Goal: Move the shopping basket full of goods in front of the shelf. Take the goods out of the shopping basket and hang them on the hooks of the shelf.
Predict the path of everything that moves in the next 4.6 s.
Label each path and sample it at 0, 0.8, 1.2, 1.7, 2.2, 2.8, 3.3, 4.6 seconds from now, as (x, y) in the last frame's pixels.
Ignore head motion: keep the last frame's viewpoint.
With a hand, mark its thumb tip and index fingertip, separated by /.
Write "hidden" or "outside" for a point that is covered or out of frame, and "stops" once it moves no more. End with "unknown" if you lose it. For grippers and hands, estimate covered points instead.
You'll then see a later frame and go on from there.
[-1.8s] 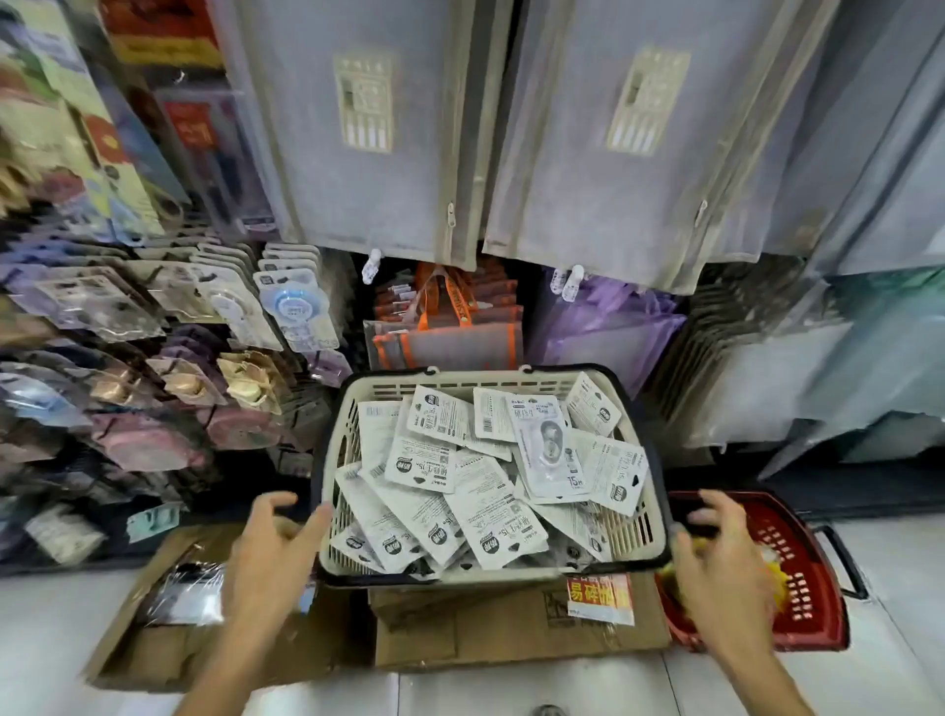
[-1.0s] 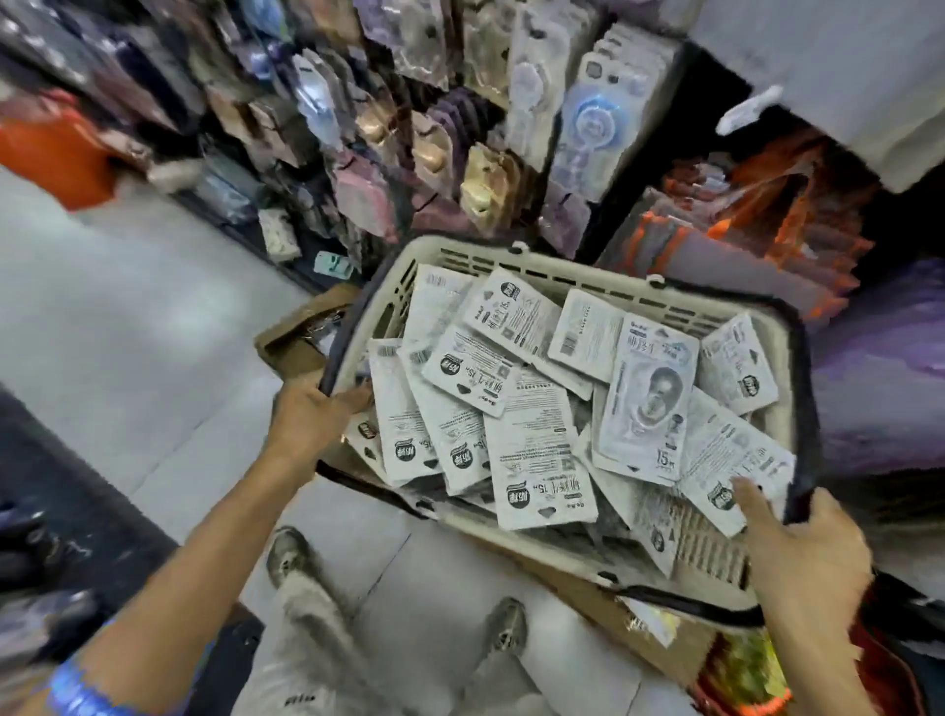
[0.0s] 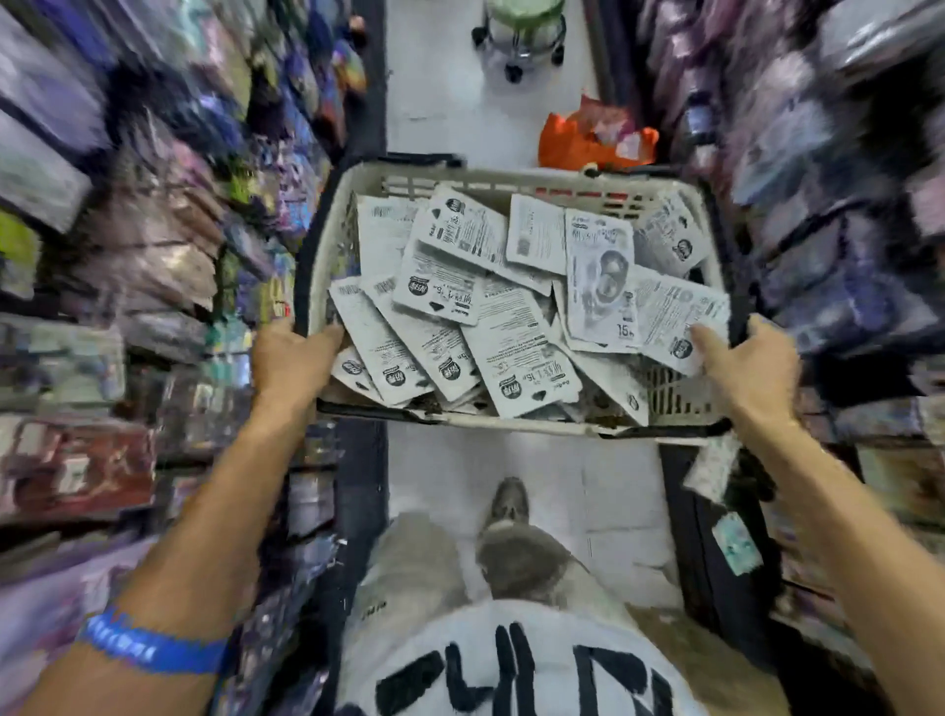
beige shopping basket with goods: (517, 295) outside outside outside outside outside (433, 38) (438, 10)
left hand: (340, 329)/(335, 329) outside outside outside outside outside (446, 78)/(461, 86) (418, 56)/(405, 61)
right hand: (693, 329)/(712, 339) outside outside outside outside outside (423, 1)/(430, 3) (448, 27)/(434, 35)

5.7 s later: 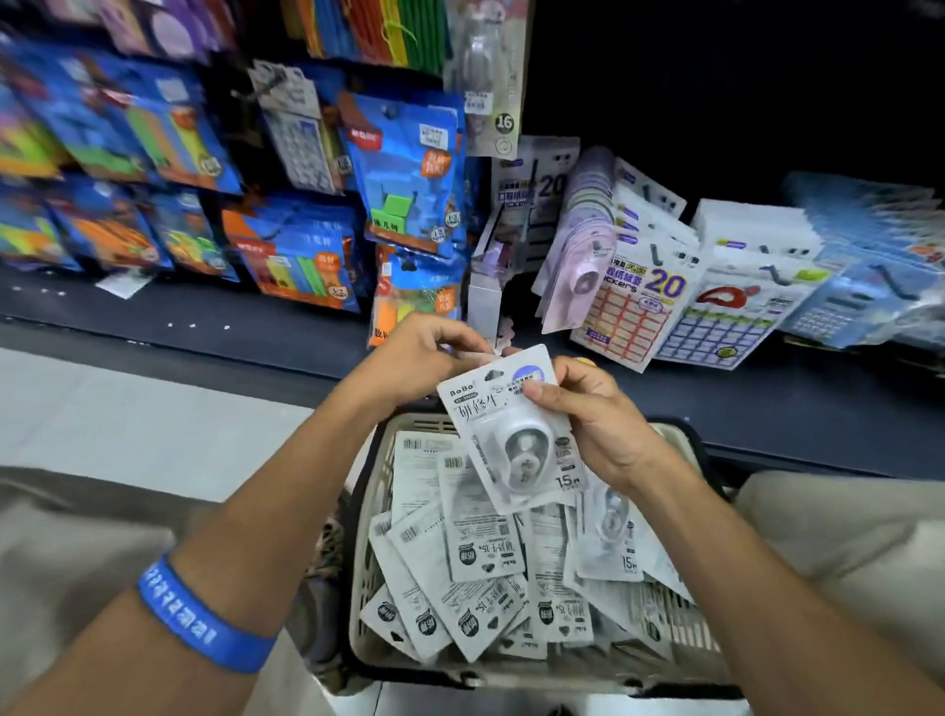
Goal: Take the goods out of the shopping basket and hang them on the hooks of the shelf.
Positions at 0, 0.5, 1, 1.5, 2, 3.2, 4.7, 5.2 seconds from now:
bunch of white correction tape packs: (509, 428) (498, 452) (417, 431) (442, 380) (483, 275) (467, 14) (518, 16) (585, 8)
left hand: (482, 368)/(490, 363) (510, 431)/(497, 423) (438, 427)/(411, 382) (454, 365)/(426, 328) (509, 251)/(497, 206) (513, 14)/outside outside (511, 58)/outside
right hand: (521, 389)/(554, 396) (519, 394)/(505, 403) (485, 500)/(440, 487) (473, 346)/(485, 358) (499, 294)/(486, 275) (513, 52)/(519, 54) (528, 117)/(579, 38) (615, 107)/(616, 62)

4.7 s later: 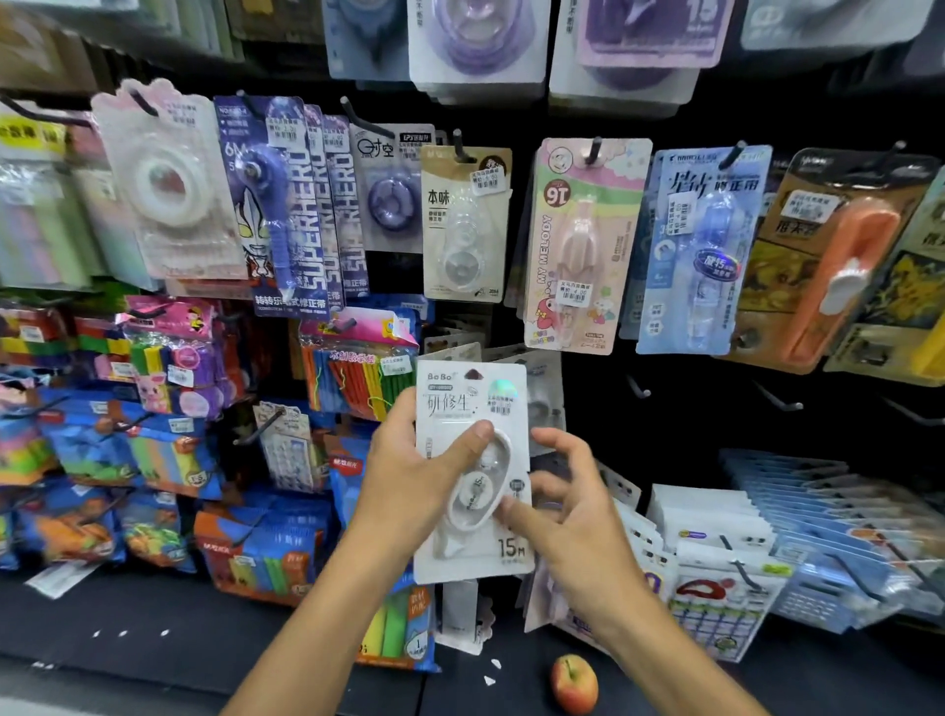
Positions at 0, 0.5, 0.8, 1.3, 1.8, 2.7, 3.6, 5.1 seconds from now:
bunch of white correction tape packs: (472, 469) (528, 465) (515, 421) (521, 380) stops
bunch of white correction tape packs: hidden hidden hidden hidden outside outside outside (534, 590)
left hand: (481, 420)/(465, 392) (471, 442)/(450, 376) (444, 458)/(430, 395) outside outside outside outside/(427, 705) (451, 579)/(466, 502)
right hand: (488, 501)/(522, 439) (559, 489)/(554, 468) (547, 507)/(547, 446) outside outside outside outside (541, 644)/(500, 556)

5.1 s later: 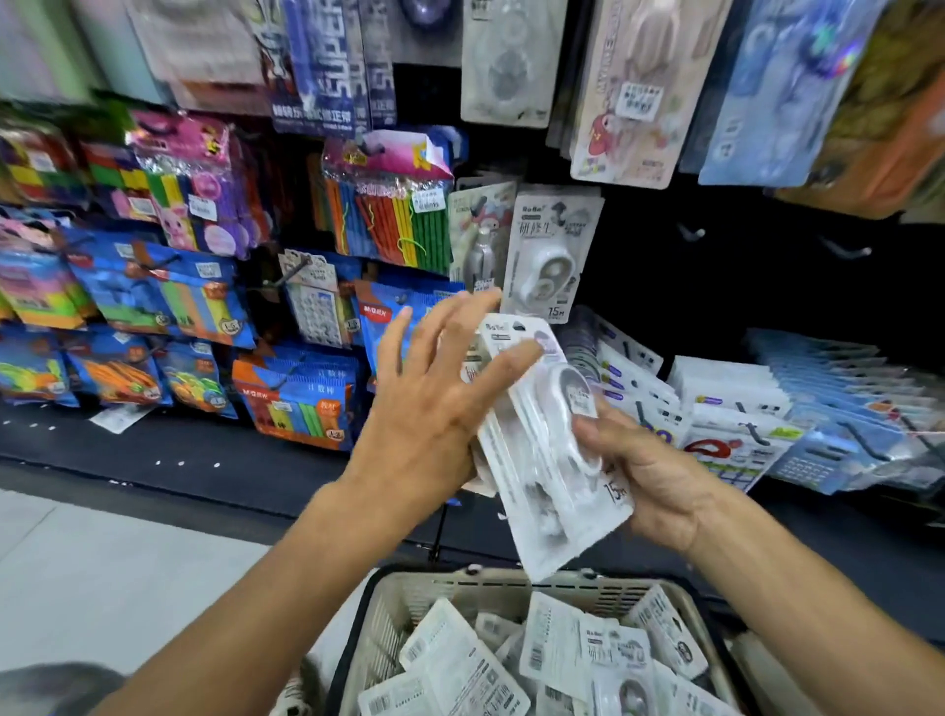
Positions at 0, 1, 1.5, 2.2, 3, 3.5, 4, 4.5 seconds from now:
bunch of white correction tape packs: (549, 443) (413, 335) (485, 356) (476, 313) (555, 263) stops
bunch of white correction tape packs: hidden hidden hidden hidden hidden (432, 688) outside (438, 678)
left hand: (485, 402)/(505, 324) (410, 240)/(377, 216) (489, 260)/(456, 239) (505, 264)/(503, 241) (469, 498)/(469, 462) (397, 690)/(408, 641) (429, 645)/(439, 599) (406, 670)/(430, 605)
right hand: (576, 439)/(532, 385) (577, 286)/(592, 285) (515, 342)/(524, 328) (522, 332)/(543, 292) (527, 495)/(528, 479) (452, 709)/(449, 649) outside/(415, 693) (436, 683)/(435, 660)

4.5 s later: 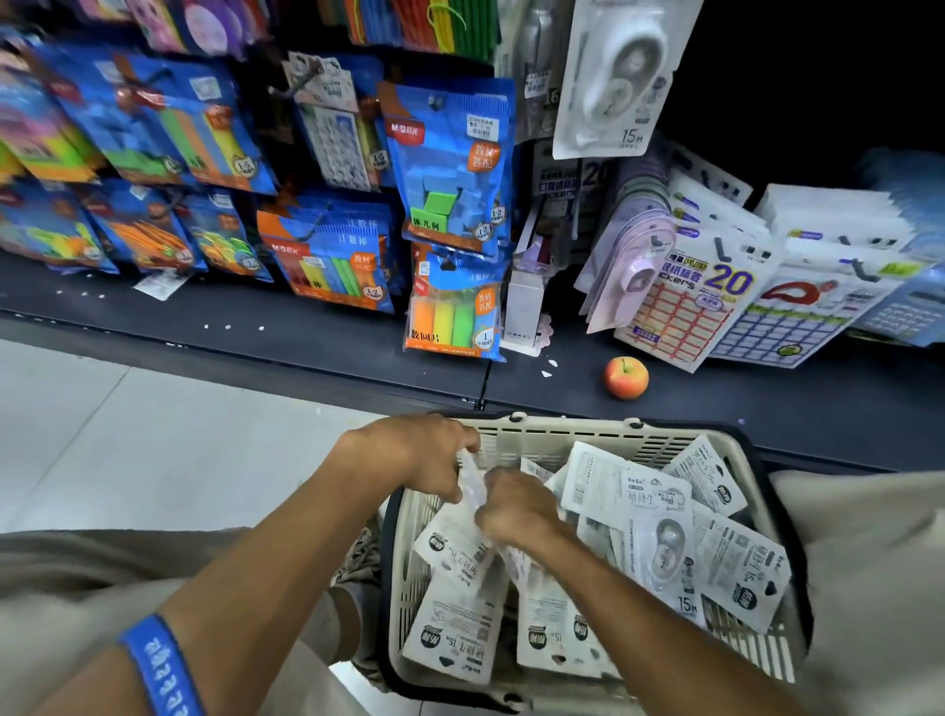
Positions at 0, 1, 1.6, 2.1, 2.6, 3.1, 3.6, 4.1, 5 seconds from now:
bunch of white correction tape packs: (487, 509) (557, 110) (486, 85) (643, 66) (638, 99) (618, 57) stops
white correction tape pack: (661, 543) (661, 543) (661, 543) (661, 543) (661, 543) (661, 543) (666, 543) (648, 547) (611, 529)
white correction tape pack: hidden hidden hidden hidden hidden (595, 480) (595, 480) (595, 480) (602, 424)
bunch of white correction tape packs: hidden hidden hidden hidden hidden hidden hidden (612, 607) (561, 572)
left hand: (460, 497)/(480, 446) (581, 95)/(545, 38) (506, 2)/outside outside (576, 20)/outside (547, 249)/(534, 203) (558, 536)/(541, 525) (637, 589)/(608, 537) (588, 553)/(586, 480)
right hand: (487, 511)/(485, 494) (614, 129)/(612, 120) (679, 106)/(764, 13) (633, 99)/(678, 24) (657, 77)/(675, 44) (639, 271)/(646, 247) (676, 532)/(690, 493) (626, 541)/(645, 514) (604, 432)/(607, 408)

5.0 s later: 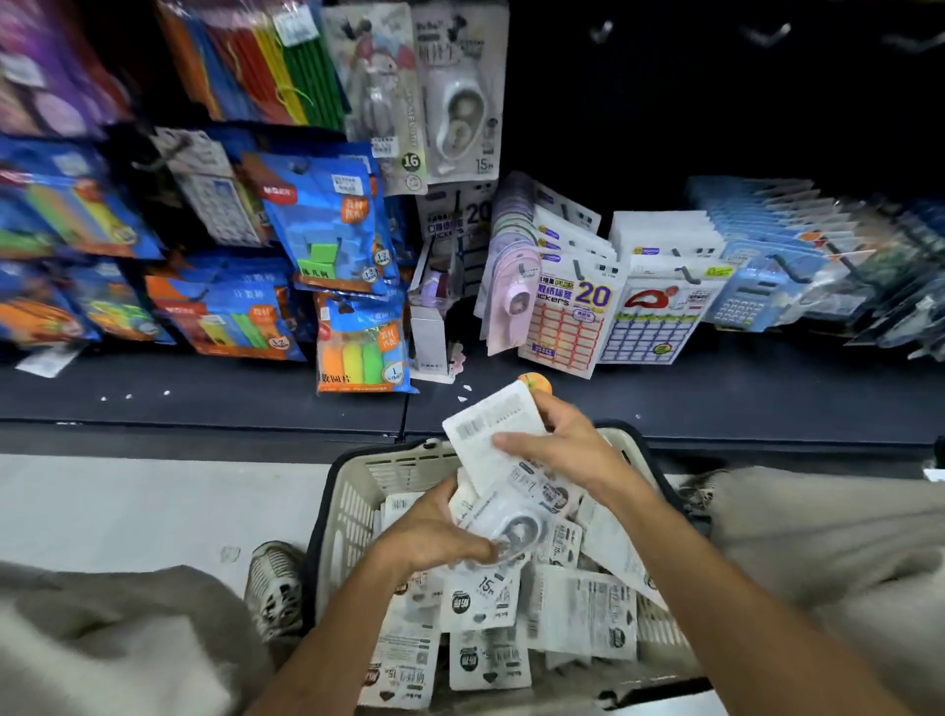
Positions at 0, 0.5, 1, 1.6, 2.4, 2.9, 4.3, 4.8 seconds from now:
white correction tape pack: (509, 531) (451, 460) (384, 280) (301, 133) (463, 111) outside hidden hidden
white correction tape pack: (499, 435) (465, 366) (463, 336) (464, 129) outside hidden hidden hidden
bunch of white correction tape packs: (475, 583) (482, 494) (373, 336) (323, 225) (271, 138) (379, 164) (453, 137) (439, 113)
left hand: (498, 559)/(491, 491) (459, 444)/(441, 406) (413, 344)/(380, 293) (310, 198)/(304, 151) (249, 108)/(230, 63) (377, 193)/(338, 116) (347, 187)/(415, 104) (378, 190)/(384, 107)
right hand: (496, 443)/(498, 420) (508, 383)/(485, 363) (494, 347)/(484, 342) (497, 164)/(515, 135) (485, 118)/(488, 96) (482, 78)/(402, 187) (474, 124)/(491, 81) (460, 120)/(459, 71)

